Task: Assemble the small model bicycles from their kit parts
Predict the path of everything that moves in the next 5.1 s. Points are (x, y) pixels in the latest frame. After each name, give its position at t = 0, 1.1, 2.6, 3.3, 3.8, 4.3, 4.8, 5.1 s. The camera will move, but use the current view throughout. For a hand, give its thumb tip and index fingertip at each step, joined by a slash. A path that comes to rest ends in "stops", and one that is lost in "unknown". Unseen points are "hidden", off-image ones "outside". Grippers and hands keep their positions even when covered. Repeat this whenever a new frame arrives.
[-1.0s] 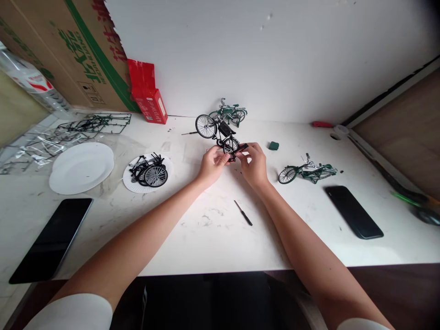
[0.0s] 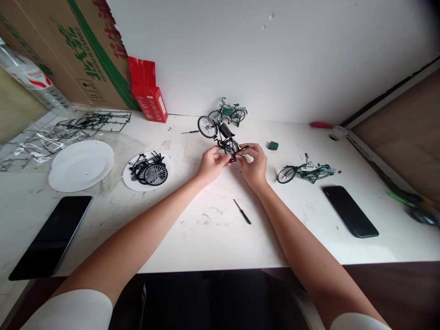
right hand: (238, 153)/(236, 155) (240, 151)/(234, 153) (237, 147)/(238, 150) (236, 149)/(236, 149) (236, 150)/(236, 150) (235, 150)/(235, 151) (235, 152)/(237, 152) (235, 154)/(244, 147)

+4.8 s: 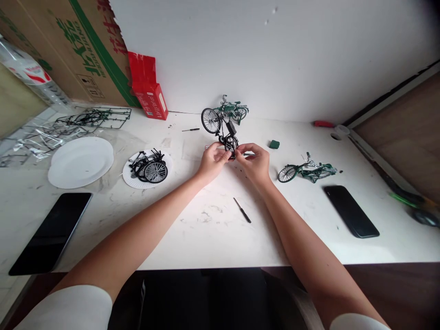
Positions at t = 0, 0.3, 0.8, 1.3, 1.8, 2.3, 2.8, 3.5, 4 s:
right hand: (236, 150)/(238, 150) (236, 152)/(245, 145) (236, 154)/(238, 148) (236, 154)/(240, 146) (237, 154)/(236, 148) (242, 150)/(240, 147) (239, 152)/(240, 152) stops

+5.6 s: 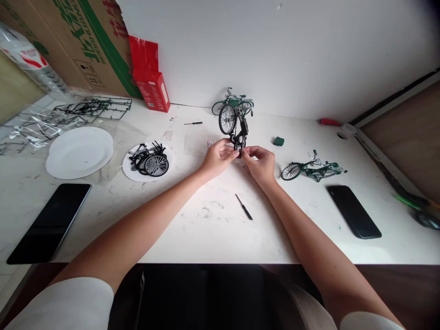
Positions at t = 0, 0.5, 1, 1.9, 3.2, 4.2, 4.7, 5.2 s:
black model bicycle: (235, 128) (237, 129) (235, 131) (233, 133) (222, 127) (221, 128) (222, 130) (224, 131)
thin black strut piece: hidden hidden hidden hidden (241, 163) (242, 153) (249, 144) (251, 141)
left hand: (242, 152)/(236, 144) (241, 153)/(235, 143) (243, 154)/(235, 144) (245, 155)/(237, 146) (237, 143)/(229, 146) (241, 155)/(229, 142) (240, 156)/(232, 144) (243, 158)/(233, 143)
right hand: (241, 150)/(242, 153) (241, 150)/(242, 153) (241, 149)/(243, 152) (241, 149)/(244, 152) (248, 165)/(247, 167) (246, 157)/(245, 159) (255, 142)/(251, 145) (252, 143)/(251, 145)

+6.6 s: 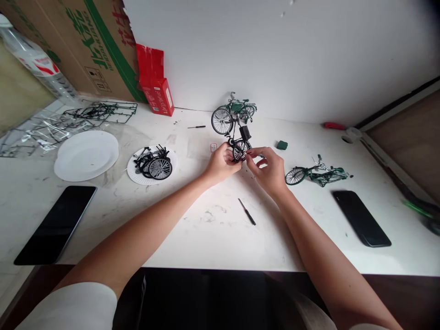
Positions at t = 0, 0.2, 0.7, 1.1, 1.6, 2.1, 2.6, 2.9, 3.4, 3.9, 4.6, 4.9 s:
black model bicycle: (232, 132) (234, 131) (236, 132) (237, 131) (250, 138) (253, 139) (256, 147) (257, 146) (257, 146) (256, 146) stops
left hand: (245, 164)/(237, 151) (245, 165)/(238, 151) (244, 166)/(238, 151) (245, 166)/(240, 151) (242, 161)/(248, 151) (240, 159)/(244, 149) (237, 156)/(237, 143) (236, 156)/(237, 146) (235, 157)/(237, 147) stops
right hand: (247, 156)/(246, 154) (248, 156)/(246, 153) (247, 156)/(246, 155) (245, 159)/(243, 158) (245, 159)/(243, 158) (246, 158)/(243, 158) (247, 159)/(244, 160) (247, 159)/(245, 160) (247, 158)/(244, 160) (245, 158)/(241, 159) (241, 159)/(237, 159) (241, 159)/(236, 159)

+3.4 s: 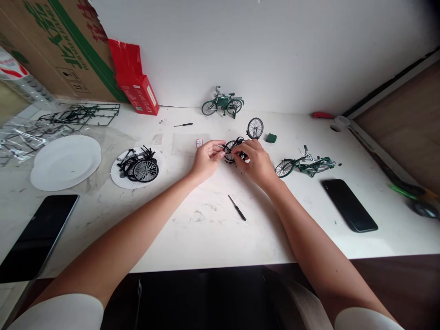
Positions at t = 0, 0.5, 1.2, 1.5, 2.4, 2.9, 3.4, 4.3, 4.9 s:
right hand: (234, 153)/(231, 156) (232, 154)/(229, 155) (229, 155)/(224, 156) (228, 155)/(224, 155) (231, 154)/(227, 153) (229, 155)/(227, 154) (231, 153)/(226, 153) (232, 153)/(231, 142) (232, 154)/(238, 139)

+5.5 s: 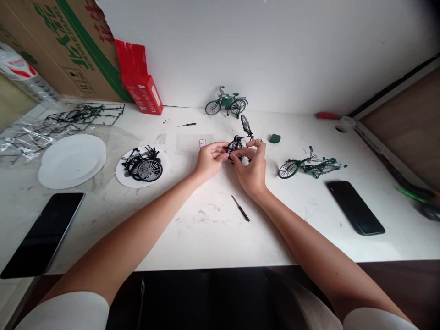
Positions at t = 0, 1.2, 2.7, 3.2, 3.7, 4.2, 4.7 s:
black model bicycle: (241, 138) (242, 139) (244, 140) (240, 137) (233, 123) (222, 128) (210, 135)
left hand: (228, 154)/(230, 144) (229, 155)/(228, 145) (230, 156)/(228, 146) (228, 151)/(223, 142) (227, 147)/(226, 143) (231, 142)/(227, 142) (231, 143)/(227, 146)
right hand: (234, 154)/(246, 144) (235, 155)/(244, 142) (236, 157)/(242, 143) (231, 155)/(234, 150) (241, 143)/(239, 150) (242, 145)/(238, 148) (258, 138)/(252, 142)

